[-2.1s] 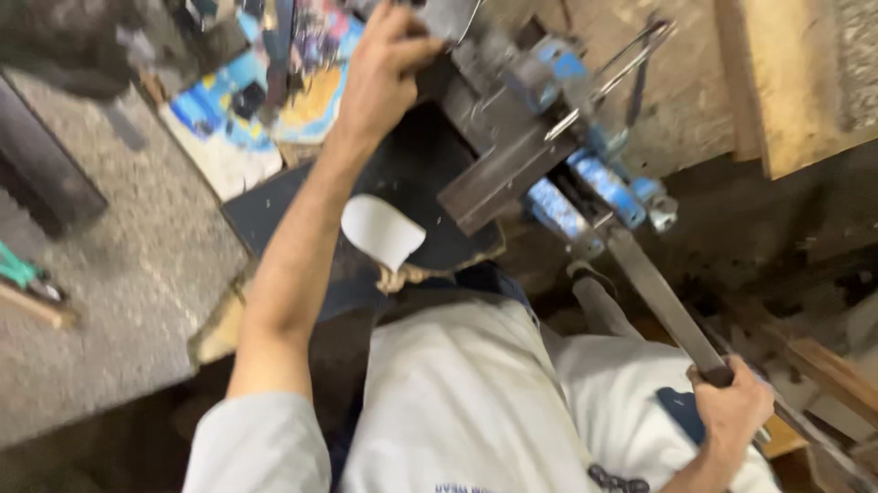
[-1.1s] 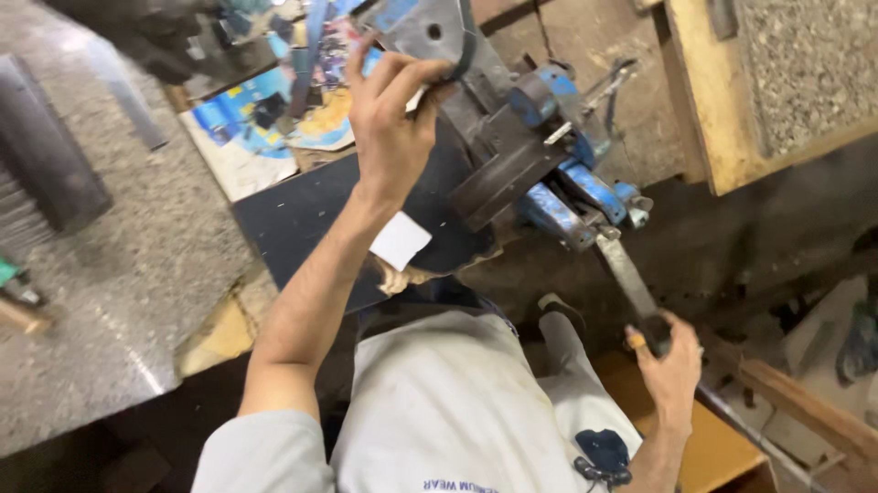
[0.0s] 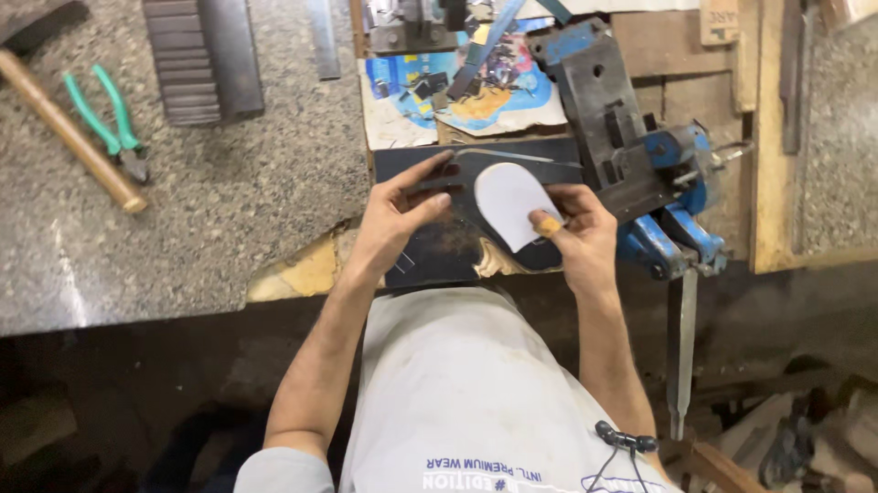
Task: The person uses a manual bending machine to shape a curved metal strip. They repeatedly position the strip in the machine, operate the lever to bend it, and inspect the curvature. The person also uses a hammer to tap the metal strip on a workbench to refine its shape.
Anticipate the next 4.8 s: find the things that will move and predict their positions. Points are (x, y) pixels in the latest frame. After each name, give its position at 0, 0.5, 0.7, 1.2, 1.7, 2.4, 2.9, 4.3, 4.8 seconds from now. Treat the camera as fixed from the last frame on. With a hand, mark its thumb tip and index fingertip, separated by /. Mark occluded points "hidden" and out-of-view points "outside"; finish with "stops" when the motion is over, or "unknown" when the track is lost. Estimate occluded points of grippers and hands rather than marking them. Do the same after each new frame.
curved blue steel strip: (460, 167) (497, 167) (500, 168) (528, 175) (545, 217) (550, 165) (554, 169) (481, 158) (404, 180)
rounded wooden template with one white face: (514, 204) (521, 217) (527, 216) (550, 227) (571, 232) (572, 211) (582, 207) (526, 205) (535, 203)
left hand: (446, 199)/(445, 154) (486, 223)/(490, 166) (489, 225)/(492, 167) (505, 221)/(522, 175) (516, 222)/(552, 180) (536, 200)/(550, 157) (548, 211)/(553, 164) (467, 191)/(459, 151) (409, 216)/(400, 191)
right hand: (533, 216)/(544, 192) (544, 232)/(561, 206) (517, 268)/(563, 205) (524, 270)/(589, 207) (590, 281)/(595, 208) (612, 235)/(595, 242) (621, 221)/(611, 195) (544, 208)/(535, 211) (438, 222)/(445, 195)

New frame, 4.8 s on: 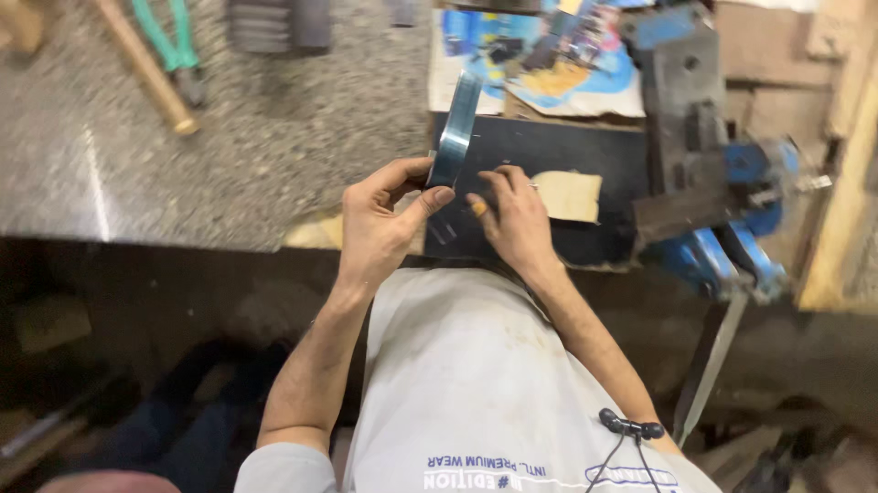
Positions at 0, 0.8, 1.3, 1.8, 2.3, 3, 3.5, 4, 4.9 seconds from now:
curved blue steel strip: (450, 151) (190, 277) (258, 226) (689, 346) (737, 318) (739, 324) (731, 328) (629, 185) (497, 155)
rounded wooden template with one white face: (565, 196) (565, 196) (565, 196) (565, 196) (565, 196) (565, 196) (565, 196) (565, 196) (624, 224)
wooden-handled hammer: (129, 44) (177, 80) (350, 139) (830, 415) (826, 423) (805, 390) (833, 404) (776, 324) (450, 157)
left hand: (449, 190)/(443, 162) (219, 303)/(204, 298) (281, 271)/(266, 258) (656, 354)/(666, 337) (723, 329)/(717, 317) (725, 336)/(723, 324) (714, 339)/(713, 327) (616, 211)/(633, 166) (488, 176)/(494, 138)
right hand: (471, 201)/(483, 173) (239, 130)/(215, 57) (444, 263)/(429, 203) (676, 393)/(683, 387) (709, 415)/(736, 417) (695, 391)/(745, 389) (717, 399)/(769, 403) (665, 346)/(730, 313) (602, 227)/(669, 219)

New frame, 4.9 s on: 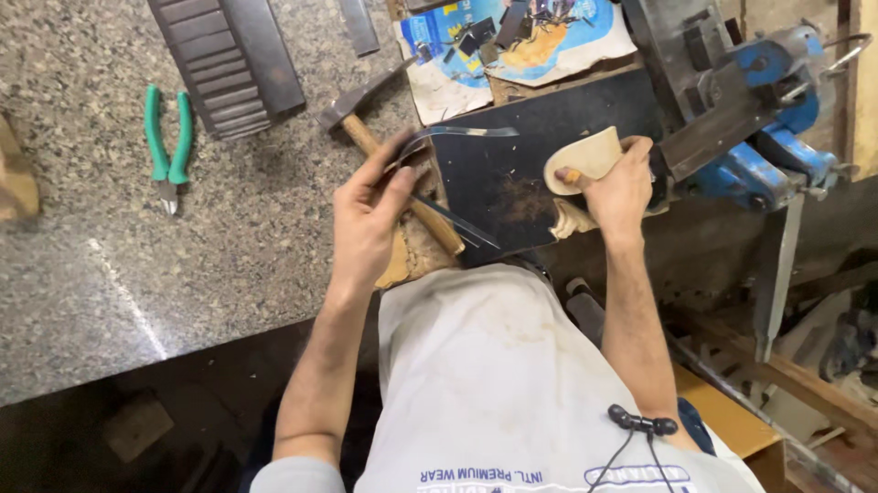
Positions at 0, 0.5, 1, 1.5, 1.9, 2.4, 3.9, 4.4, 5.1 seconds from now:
curved blue steel strip: (409, 148) (520, 170) (595, 189) (611, 190) (605, 192) (434, 193) (748, 236) (741, 244) (748, 243)
rounded wooden template with one white face: (584, 162) (551, 193) (616, 212) (629, 219) (629, 218) (530, 181) (567, 178) stops
wooden-handled hammer: (384, 167) (384, 167) (384, 167) (384, 167) (384, 167) (384, 167) (827, 333) (810, 298) (830, 319)
left hand: (406, 173)/(402, 131) (519, 230)/(507, 166) (586, 257)/(583, 189) (589, 254)/(595, 194) (583, 253)/(587, 195) (443, 227)/(407, 174) (734, 253)/(730, 238) (726, 261)/(725, 247) (720, 262)/(730, 243)
right hand: (561, 173)/(625, 144) (594, 210)/(620, 162) (659, 223)/(687, 180) (670, 232)/(705, 181) (664, 227)/(694, 186) (548, 175)/(562, 154) (745, 336)/(803, 331) (731, 308)/(779, 296) (748, 328)/(806, 315)

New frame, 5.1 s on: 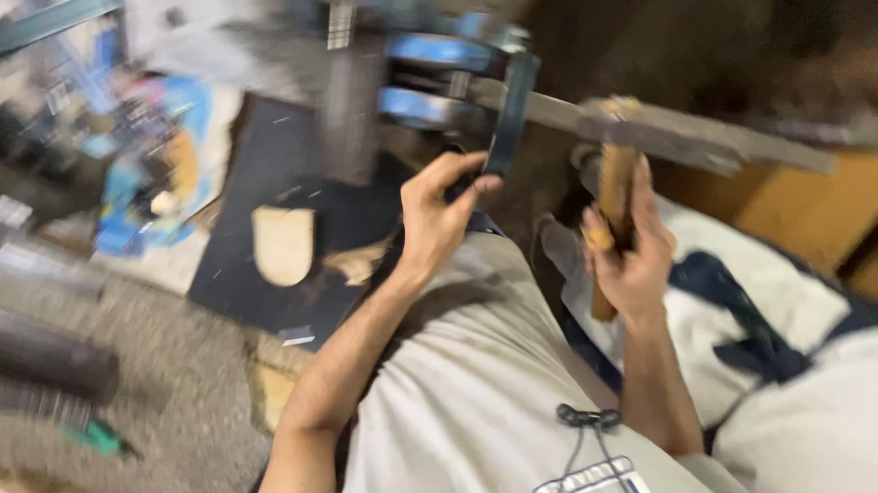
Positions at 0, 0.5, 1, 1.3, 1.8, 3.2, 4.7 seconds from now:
curved blue steel strip: (506, 137) (82, 401) (197, 359) (193, 361) (174, 385) (197, 367) (259, 22)
rounded wooden template with one white face: (283, 245) (283, 245) (281, 264) (266, 273) (217, 370) (271, 335) (319, 212)
wooden-handled hammer: (613, 185) (293, 280) (205, 342) stops
long steel lever of the bending machine: (583, 120) (583, 120) (583, 120) (583, 120) (583, 120) (583, 120) (663, 148)
left hand: (492, 182)/(486, 155) (119, 413)/(79, 403) (205, 374)/(191, 352) (209, 372)/(188, 349) (213, 421)/(176, 383) (256, 421)/(187, 367) (243, 77)/(245, 34)
right hand: (586, 216)/(636, 159) (301, 300)/(266, 260) (313, 257)/(288, 203) (289, 253)/(289, 218) (254, 336)/(233, 293) (299, 325)/(284, 283) (750, 186)/(771, 158)

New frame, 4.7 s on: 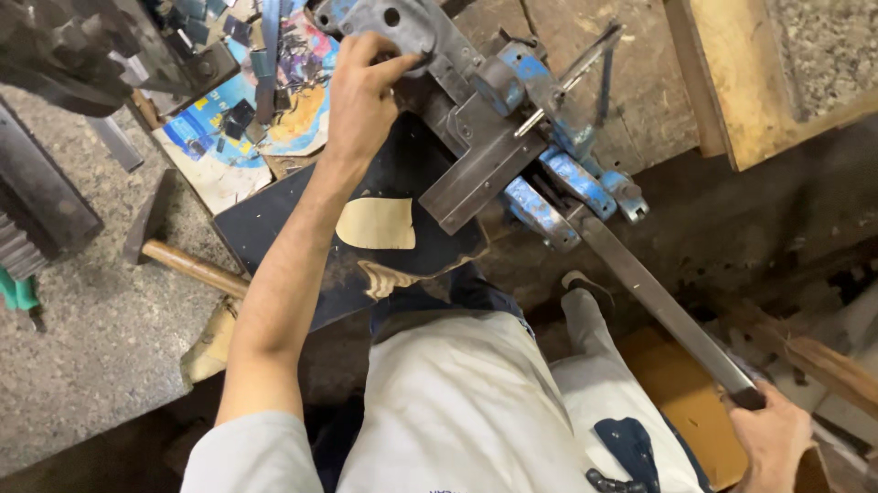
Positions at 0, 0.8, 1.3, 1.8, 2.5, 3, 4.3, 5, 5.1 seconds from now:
curved blue steel strip: (431, 49) (433, 35) (441, 32) (433, 11) (448, 91) (269, 245) (200, 278) (198, 295) (204, 293)
rounded wooden template with one white face: (376, 223) (376, 223) (376, 223) (376, 223) (376, 223) (376, 223) (278, 277) (288, 289) (290, 289)
long steel lever of the bending machine: (668, 312) (650, 304) (664, 306) (659, 295) (658, 297) (649, 303) stops
left hand: (387, 80)/(415, 52) (404, 65)/(422, 36) (404, 74)/(423, 48) (415, 60)/(425, 40) (453, 153)/(431, 116) (282, 271)/(271, 223) (209, 323)/(206, 268) (212, 346)/(194, 290) (209, 344)/(201, 287)
right hand: (722, 384)/(747, 371) (682, 363)/(709, 356) (696, 373)/(716, 373) (695, 365)/(714, 367) (651, 324)/(676, 310) (380, 300)/(373, 281) (296, 288)/(305, 250) (306, 299)/(316, 259) (309, 297)/(317, 259)

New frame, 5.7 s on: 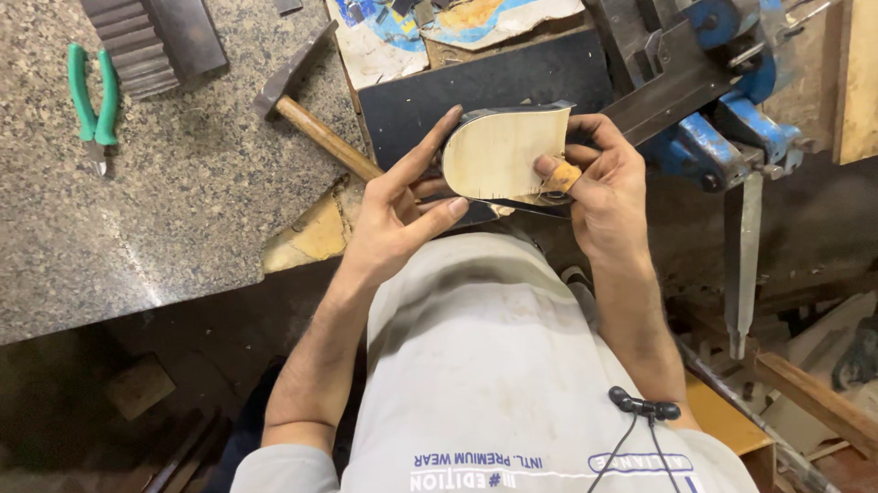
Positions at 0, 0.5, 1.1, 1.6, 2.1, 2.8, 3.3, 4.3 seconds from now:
curved blue steel strip: (460, 120) (443, 132) (571, 117) (637, 6) outside outside outside (577, 74)
rounded wooden template with one white face: (505, 155) (524, 124) (510, 123) stops
long steel lever of the bending machine: (742, 263) (742, 263) (742, 263) (696, 264) (686, 296) (668, 283) (674, 277) (813, 310)
left hand: (465, 209)/(450, 116) (465, 166)/(427, 86) (560, 166)/(566, 127) (584, 55)/(621, 16) outside outside outside (568, 141)/(555, 86)
right hand: (541, 161)/(555, 126) (549, 131)/(573, 111) (552, 177)/(550, 160) (696, 309)/(716, 314) (727, 364)/(750, 366) (692, 339)/(706, 338) (694, 334)/(708, 339) (585, 183)/(590, 159)

